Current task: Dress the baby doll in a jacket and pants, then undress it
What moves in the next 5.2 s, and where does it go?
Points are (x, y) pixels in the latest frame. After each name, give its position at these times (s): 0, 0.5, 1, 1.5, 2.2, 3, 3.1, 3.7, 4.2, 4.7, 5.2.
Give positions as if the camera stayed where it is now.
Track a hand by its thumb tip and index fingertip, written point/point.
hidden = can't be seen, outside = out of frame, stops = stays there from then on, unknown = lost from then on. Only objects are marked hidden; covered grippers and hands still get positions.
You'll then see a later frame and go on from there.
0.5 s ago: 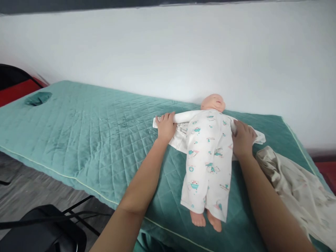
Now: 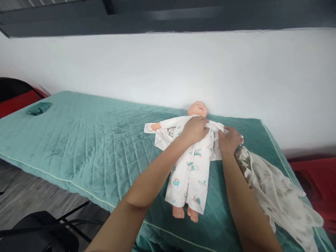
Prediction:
baby doll: (195, 142) (191, 133) (186, 131) (182, 131) (179, 131) (185, 133) stops
white baby pants with teal print: (191, 170) (191, 170) (191, 170) (191, 170) (191, 170) (191, 170) (191, 170) (180, 163) (181, 165) stops
left hand: (208, 128)/(208, 124) (216, 132)/(216, 129) (210, 131)/(213, 128) (207, 126)/(211, 122) (204, 123)/(208, 120) (178, 124)/(177, 118) (178, 125)/(177, 118) (181, 128)/(179, 121) (182, 129)/(182, 128) (182, 131)/(184, 131) (181, 131)/(181, 131)
right hand: (221, 133)/(224, 129) (220, 132)/(223, 131) (223, 132)/(224, 131) (225, 130)/(225, 129) (229, 128)/(230, 125) (204, 129)/(206, 123) (201, 129)/(203, 122) (190, 136)/(193, 122) (190, 136)/(193, 121) (190, 138)/(190, 135) (188, 137)/(191, 141)

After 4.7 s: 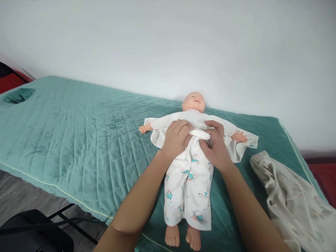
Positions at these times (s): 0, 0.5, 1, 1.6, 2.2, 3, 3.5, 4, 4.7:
white baby pants with teal print: (190, 176) (189, 176) (190, 178) (190, 180) (189, 181) (189, 183) (190, 182) (191, 167) (191, 174)
left hand: (192, 132)/(193, 131) (190, 130)/(190, 131) (190, 133)/(189, 134) (179, 155)/(178, 157) (179, 153)/(178, 154) (176, 155)/(175, 161) (180, 157)/(177, 162) (182, 140)/(181, 143) (184, 168)/(178, 160)
right hand: (201, 140)/(202, 137) (200, 140)/(203, 145) (199, 144)/(217, 151) (198, 153)/(207, 154) (197, 158)/(205, 160) (198, 164)/(204, 169) (204, 160)/(210, 165) (197, 161)/(205, 157) (207, 168)/(209, 170)

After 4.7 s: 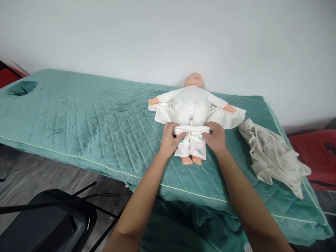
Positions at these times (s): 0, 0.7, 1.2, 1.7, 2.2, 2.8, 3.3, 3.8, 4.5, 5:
white baby pants with teal print: (191, 141) (192, 144) (193, 144) (190, 146) (190, 149) (186, 146) (187, 162) (204, 189) hidden hidden
left hand: (185, 133)/(180, 127) (184, 132)/(182, 135) (189, 150)/(183, 141) (185, 144)/(181, 146) (187, 168)/(182, 144) (182, 159)/(179, 139) (165, 184)/(177, 168) unknown
right hand: (204, 132)/(205, 133) (202, 139)/(203, 137) (205, 139)/(204, 136) (201, 145)/(202, 145) (200, 149)/(201, 150) (187, 157)/(192, 146) (213, 174)/(209, 165) unknown

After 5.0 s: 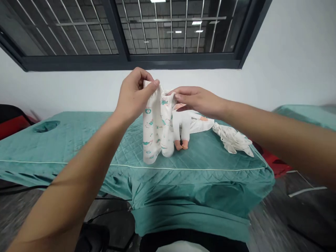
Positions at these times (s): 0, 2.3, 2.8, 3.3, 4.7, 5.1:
white baby pants with teal print: (158, 122) (160, 145) (165, 146) (181, 133) (174, 135) (123, 146)
white baby jacket: (200, 125) (200, 125) (174, 130) (199, 136) (169, 131) (139, 145)
left hand: (158, 80)/(151, 82) (122, 123)/(126, 128) (162, 152)/(163, 144) (177, 128)/(178, 121) (175, 132)/(166, 133) (123, 146)/(113, 148)
right hand: (171, 93)/(166, 100) (144, 109)/(149, 111) (167, 127)/(167, 126) (185, 123)/(180, 128) (176, 134)/(172, 132) (170, 138)/(166, 136)

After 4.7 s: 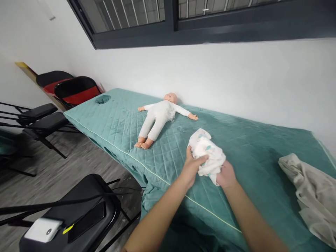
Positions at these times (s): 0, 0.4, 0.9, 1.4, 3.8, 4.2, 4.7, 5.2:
white baby pants with teal print: (208, 154) (143, 145) (62, 220) (74, 217) hidden hidden (99, 202) (99, 202)
white baby jacket: (201, 140) (158, 156) (84, 223) (74, 238) hidden hidden hidden hidden
cream baby jacket: (314, 196) (314, 196) hidden hidden (326, 188) (266, 154) (221, 144) (233, 145)
left hand: (210, 155)/(196, 144) (142, 147)/(133, 144) (79, 210)/(60, 221) (83, 208)/(69, 210) (244, 160)/(240, 164) (233, 150)/(236, 148) (213, 139)/(213, 136) (216, 140)/(219, 139)
right hand: (212, 154)/(205, 147) (200, 159)/(196, 151) (203, 157)/(202, 154) (198, 157)/(197, 156) (309, 199)/(329, 184) (260, 161)/(270, 147) (227, 136)/(225, 135) (222, 146)/(227, 132)

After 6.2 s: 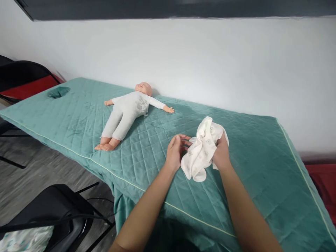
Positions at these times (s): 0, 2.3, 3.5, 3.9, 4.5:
cream baby jacket: (204, 147) (193, 150) (193, 153) stops
cream baby pants: hidden (188, 192) (285, 177) stops
left hand: (182, 138)/(186, 138) (174, 135)/(179, 132) (174, 136)/(180, 134) stops
right hand: (203, 140)/(208, 128) (199, 193)/(194, 184) (287, 169)/(291, 169) unknown

